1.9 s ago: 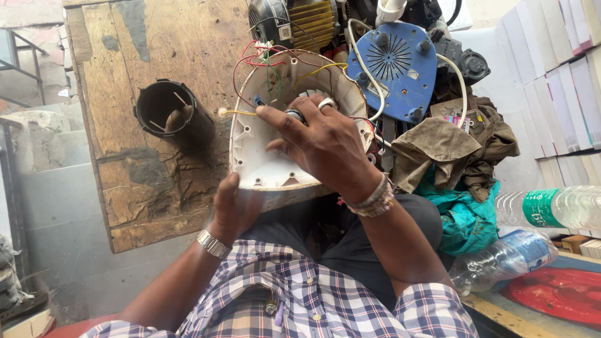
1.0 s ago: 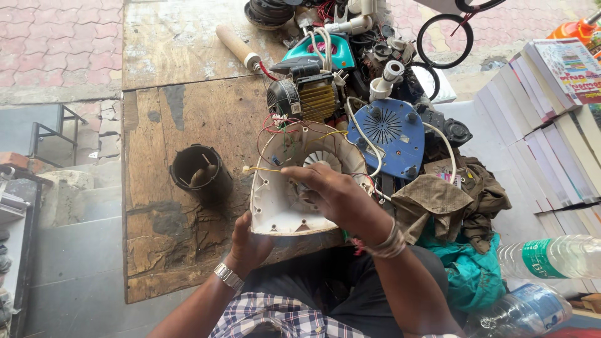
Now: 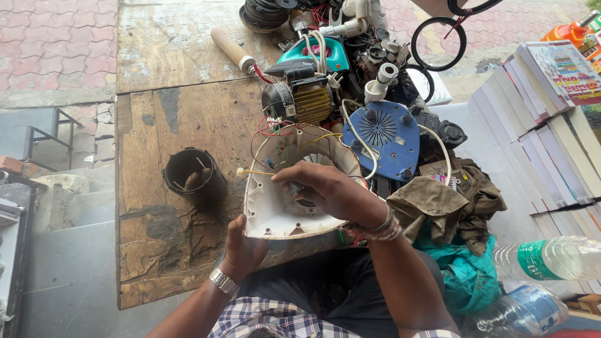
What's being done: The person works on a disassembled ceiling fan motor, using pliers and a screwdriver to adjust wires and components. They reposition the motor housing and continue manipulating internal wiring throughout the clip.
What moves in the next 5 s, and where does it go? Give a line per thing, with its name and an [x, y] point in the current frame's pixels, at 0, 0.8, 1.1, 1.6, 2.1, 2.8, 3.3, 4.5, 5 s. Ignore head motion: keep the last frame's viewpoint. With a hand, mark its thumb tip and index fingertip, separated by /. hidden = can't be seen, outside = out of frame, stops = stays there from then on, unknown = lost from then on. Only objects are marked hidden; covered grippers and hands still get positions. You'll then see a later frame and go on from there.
black-handled screwdriver: hidden [384, 141] [364, 132] [346, 142] [353, 145] [352, 137] stops
left hand: [238, 214]/[271, 195] [244, 224]/[278, 211] [249, 223]/[246, 186] [219, 190]/[228, 160] [224, 189]/[234, 160] stops
right hand: [292, 200]/[271, 179] [363, 152]/[397, 112] [346, 139]/[362, 106] [334, 152]/[337, 116] [347, 156]/[342, 125] [348, 147]/[341, 115] [346, 145]/[339, 117] [333, 150]/[339, 115] [335, 151]/[352, 110]

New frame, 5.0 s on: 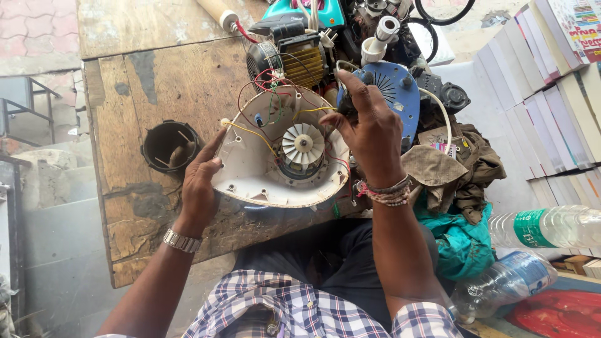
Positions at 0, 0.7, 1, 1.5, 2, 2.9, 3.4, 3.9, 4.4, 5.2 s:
black-handled screwdriver: [346, 108] [346, 107] [342, 111] [342, 107] [343, 113] [333, 113] [342, 112] [337, 115] stops
right hand: [328, 121]/[346, 74] [328, 118]/[344, 76] [323, 126]/[336, 81] [329, 117]/[337, 81] [329, 127]/[341, 83] [321, 129]/[324, 87] [323, 125]/[341, 79] [321, 130]/[325, 90] [320, 126]/[339, 82] [322, 125]/[326, 93]

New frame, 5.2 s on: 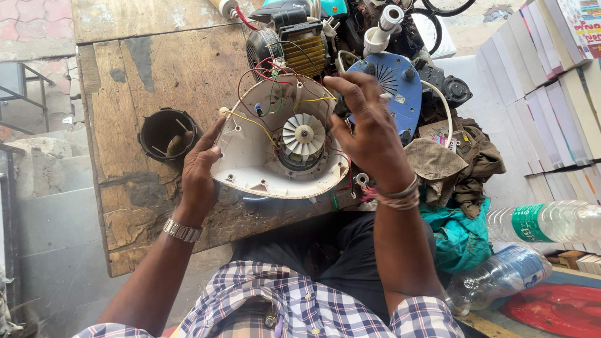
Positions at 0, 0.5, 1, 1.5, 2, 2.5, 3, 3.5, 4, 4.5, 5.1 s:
black-handled screwdriver: [340, 109] [343, 105] [342, 103] [342, 103] [343, 102] [343, 105] [343, 107] [341, 105] [340, 103] [343, 105] [330, 100]
right hand: [323, 116]/[328, 83] [325, 119]/[339, 72] [326, 112]/[340, 69] [320, 119]/[331, 70] [330, 117]/[341, 73] [329, 117]/[331, 85] [337, 118]/[327, 84] [330, 116]/[331, 80] [331, 107]/[338, 77] [338, 119]/[329, 85] [318, 108]/[321, 71]

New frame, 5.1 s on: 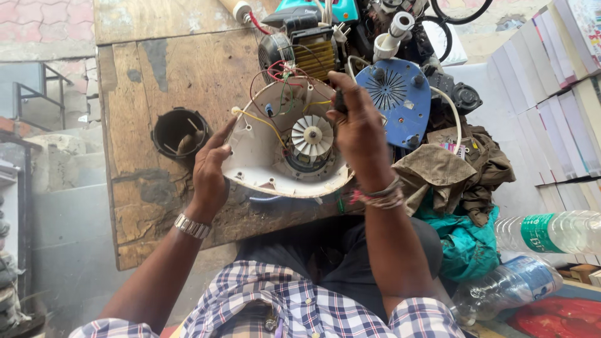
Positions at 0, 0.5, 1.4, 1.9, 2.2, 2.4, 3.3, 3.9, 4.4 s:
white plastic motor housing with fan and wires: [292, 141] [303, 143] [301, 143] [300, 145] [302, 144] stops
black-handled screwdriver: [339, 103] [418, 112] [429, 113] [425, 114] [450, 131] [466, 247] [304, 220] [252, 211] [252, 211]
blue-handled long-nose pliers: [265, 199] hidden hidden hidden hidden hidden hidden hidden [366, 180]
left hand: [223, 150]/[234, 120] [228, 167]/[249, 150] [273, 117]/[300, 123] [267, 116]/[293, 125] [279, 151]/[284, 142] [277, 152]/[281, 138] [265, 139]/[264, 135] [208, 122]/[208, 116] [259, 119]/[261, 109]
right hand: [326, 111]/[330, 75] [391, 115]/[434, 81] [408, 118]/[454, 82] [404, 121]/[447, 84] [430, 144]/[493, 120] [421, 263]/[472, 230] [265, 207]/[257, 200] [273, 204]/[271, 198] [344, 195]/[352, 178]

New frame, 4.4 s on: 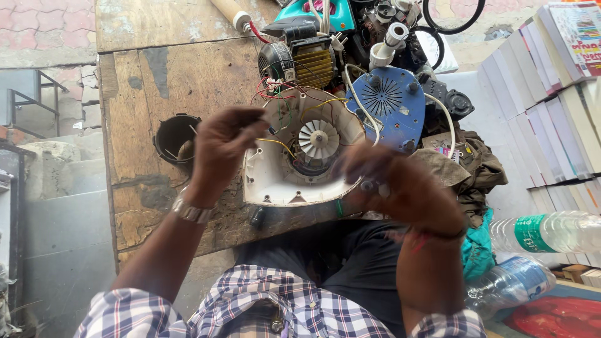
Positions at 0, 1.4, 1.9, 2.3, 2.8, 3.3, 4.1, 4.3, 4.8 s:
white plastic motor housing with fan and wires: [304, 147] [304, 147] [304, 147] [304, 147] [308, 149] [318, 155] [317, 154] [316, 154] [306, 142]
blue-handled long-nose pliers: [366, 183] [408, 114] [382, 115] [380, 119] [358, 98] [317, 101] [319, 104] [317, 105] [374, 86]
left hand: [260, 125]/[262, 115] [316, 138]/[319, 127] [316, 141]/[325, 109] [318, 143]/[328, 113] [253, 141]/[257, 138] [276, 159]/[273, 144] [277, 159]/[275, 144] [276, 158]/[275, 145] [264, 136]/[266, 121]
right hand: [346, 197]/[354, 180] [439, 81]/[466, 46] [393, 109]/[434, 55] [392, 110]/[423, 80] [372, 83]/[397, 57] [319, 93]/[322, 66] [318, 102]/[322, 75] [316, 103]/[320, 76] [382, 86]/[436, 25]

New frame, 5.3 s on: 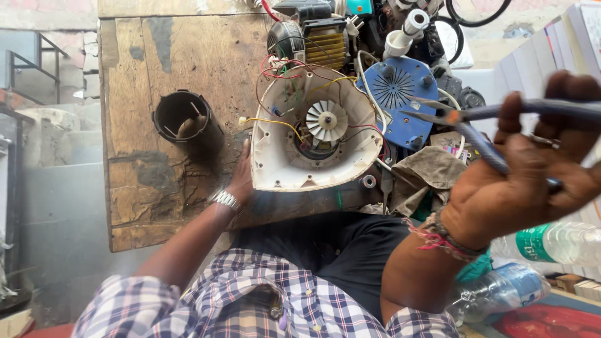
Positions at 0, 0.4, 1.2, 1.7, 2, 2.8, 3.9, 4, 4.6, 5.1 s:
blue-handled long-nose pliers: [484, 127] [455, 127] [450, 129] [443, 129] [439, 137] [401, 151] [366, 123] [366, 124] [358, 119] hidden
small metal screw: hidden hidden hidden hidden [215, 138] [311, 137] hidden hidden hidden hidden
left hand: [283, 158]/[284, 134] [251, 158]/[255, 145] [225, 169]/[227, 167] [208, 187]/[214, 180] [209, 148]/[210, 142] [306, 139]/[314, 136] [330, 195]/[327, 177] [329, 195]/[327, 176] [328, 193]/[325, 176] [260, 148]/[258, 135]
right hand: [518, 133]/outside [477, 134]/[573, 119] [467, 131]/[538, 117] [461, 131]/[526, 114] [474, 151]/[592, 127] [438, 159]/[522, 120] [372, 125]/[382, 105] [372, 124]/[379, 106] [362, 129]/[367, 88] [316, 315]/[306, 293]

